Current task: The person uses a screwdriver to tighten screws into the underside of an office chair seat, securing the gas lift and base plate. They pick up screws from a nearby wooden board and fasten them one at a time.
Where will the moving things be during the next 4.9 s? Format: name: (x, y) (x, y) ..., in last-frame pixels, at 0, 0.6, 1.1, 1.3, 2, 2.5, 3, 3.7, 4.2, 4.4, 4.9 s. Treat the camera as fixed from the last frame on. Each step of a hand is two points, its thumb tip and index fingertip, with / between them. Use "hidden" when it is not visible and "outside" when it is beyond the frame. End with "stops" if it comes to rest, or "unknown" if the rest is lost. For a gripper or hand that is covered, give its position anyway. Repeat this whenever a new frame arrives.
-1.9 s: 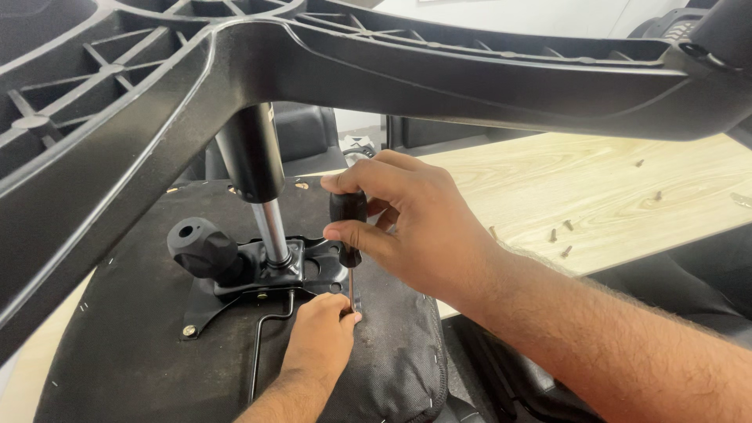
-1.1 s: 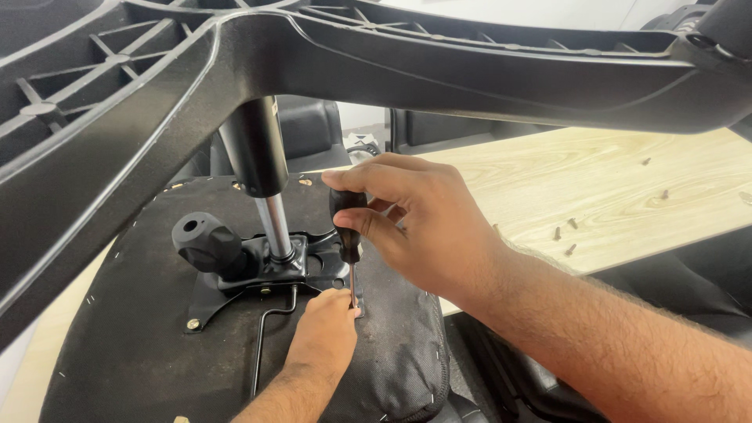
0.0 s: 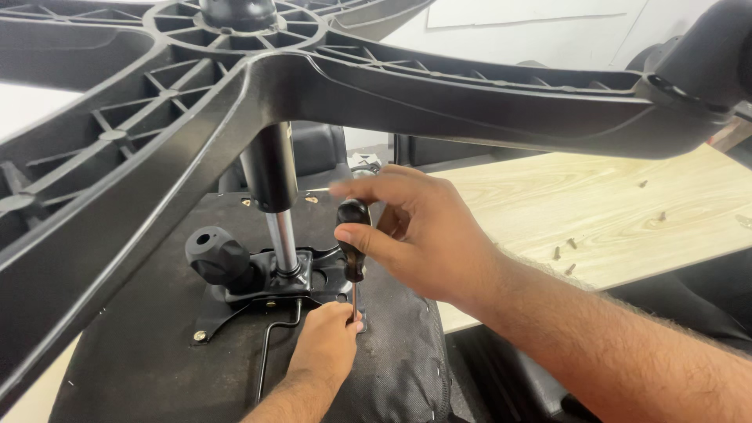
black-handled screwdriver: (354, 255) (350, 259) (347, 265) (341, 264) (345, 261) (353, 260) (354, 261) (357, 262) (357, 268) (355, 271) (351, 277)
left hand: (358, 322)/(356, 323) (359, 325)/(357, 323) (357, 327)/(352, 323) (357, 326)/(353, 321) (351, 326)/(355, 316) (353, 329)/(358, 319) (351, 332)/(360, 320) (357, 333)/(353, 325) (353, 340)/(354, 328) (356, 340)/(355, 327) (355, 332)/(356, 323)
right hand: (344, 240)/(338, 198) (345, 235)/(337, 210) (340, 233)/(328, 210) (337, 237)/(316, 209) (347, 233)/(349, 207) (355, 219)/(339, 196) (340, 234)/(338, 209) (348, 239)/(351, 220) (357, 236)/(350, 209) (342, 243)/(337, 203) (356, 237)/(350, 229)

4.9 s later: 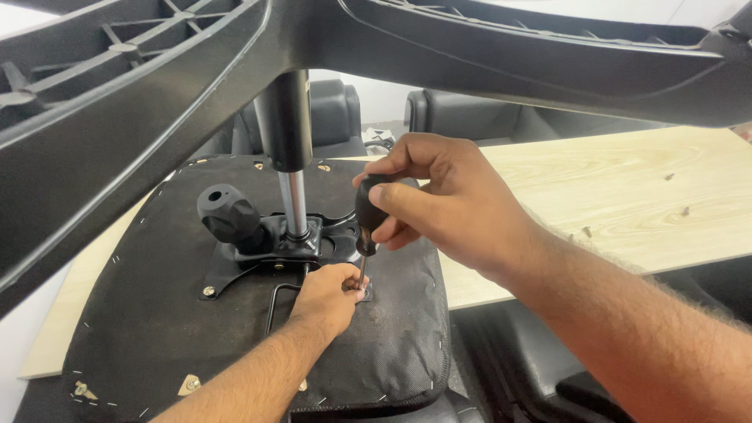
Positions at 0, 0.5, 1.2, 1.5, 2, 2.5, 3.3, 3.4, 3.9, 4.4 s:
right hand: (377, 191)/(371, 184) (364, 195)/(363, 185) (361, 185)/(364, 185) (357, 189)/(349, 175) (370, 174)/(374, 171) (386, 172)/(362, 171) (370, 192)/(349, 188) (365, 184)/(354, 184) (360, 183)/(365, 181) (386, 181)/(360, 178)

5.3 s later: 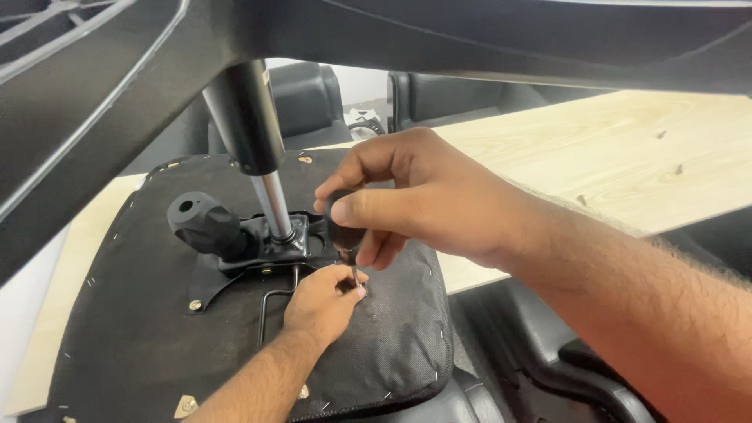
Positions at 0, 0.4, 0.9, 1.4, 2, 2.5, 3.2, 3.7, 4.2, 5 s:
black-handled screwdriver: (345, 239) (340, 241) (352, 233) (349, 238) (345, 239) (333, 242) (339, 238) (339, 248) (333, 244) (334, 258)
right hand: (346, 208)/(328, 208) (319, 217)/(328, 213) (323, 199)/(333, 206) (317, 221)/(316, 191) (329, 207)/(339, 196) (321, 217)/(303, 210) (325, 208)/(311, 198) (307, 236)/(303, 207) (334, 222)/(328, 197) (312, 244)/(304, 203)

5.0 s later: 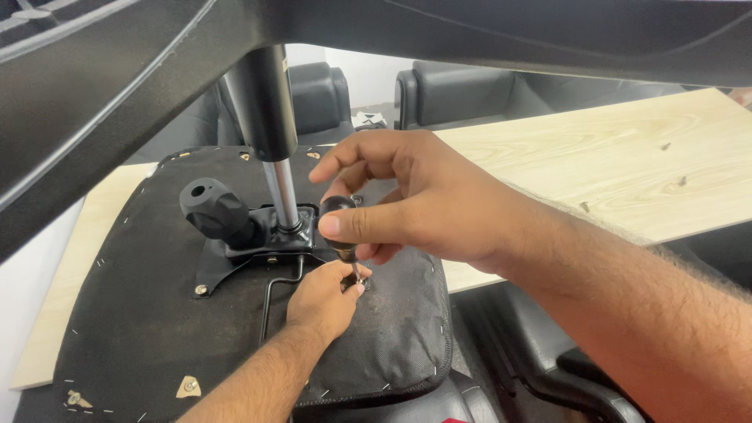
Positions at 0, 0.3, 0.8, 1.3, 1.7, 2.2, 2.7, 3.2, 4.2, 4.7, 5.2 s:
black-handled screwdriver: (344, 243) (352, 242) (356, 242) (351, 241) (350, 241) (349, 242) (360, 237) (353, 245) (369, 233) (360, 237) (359, 241)
right hand: (325, 227)/(317, 189) (328, 219)/(345, 206) (350, 215)/(333, 219) (337, 233)/(338, 207) (354, 219)/(326, 215) (336, 225)/(315, 201) (328, 210)/(359, 199) (330, 225)/(335, 225) (353, 198)/(377, 191) (361, 212)/(351, 196) (366, 202)/(342, 195)

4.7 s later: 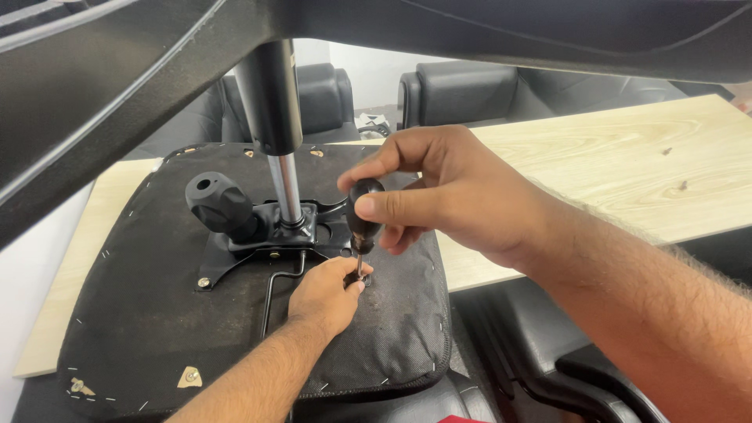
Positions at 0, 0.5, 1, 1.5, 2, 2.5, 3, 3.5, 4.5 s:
right hand: (365, 205)/(354, 190) (370, 196)/(346, 189) (354, 201)/(342, 189) (343, 197)/(344, 171) (379, 182)/(351, 179) (350, 198)/(370, 186) (365, 188)/(350, 183) (339, 202)/(329, 181) (356, 179)/(341, 178)

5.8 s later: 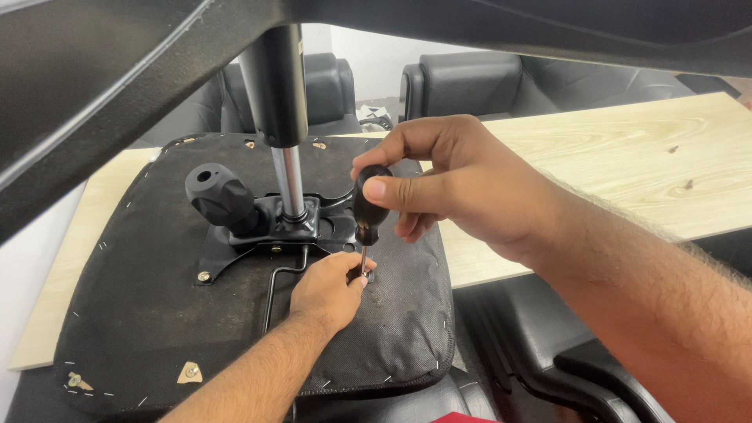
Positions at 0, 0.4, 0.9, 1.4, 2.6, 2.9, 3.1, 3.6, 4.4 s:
right hand: (367, 189)/(359, 181) (369, 186)/(378, 178) (369, 176)/(354, 174) (371, 184)/(362, 174) (371, 190)/(361, 174) (373, 194)/(386, 178) (363, 187)/(392, 173) (403, 178)/(372, 188) (396, 175)/(364, 178)

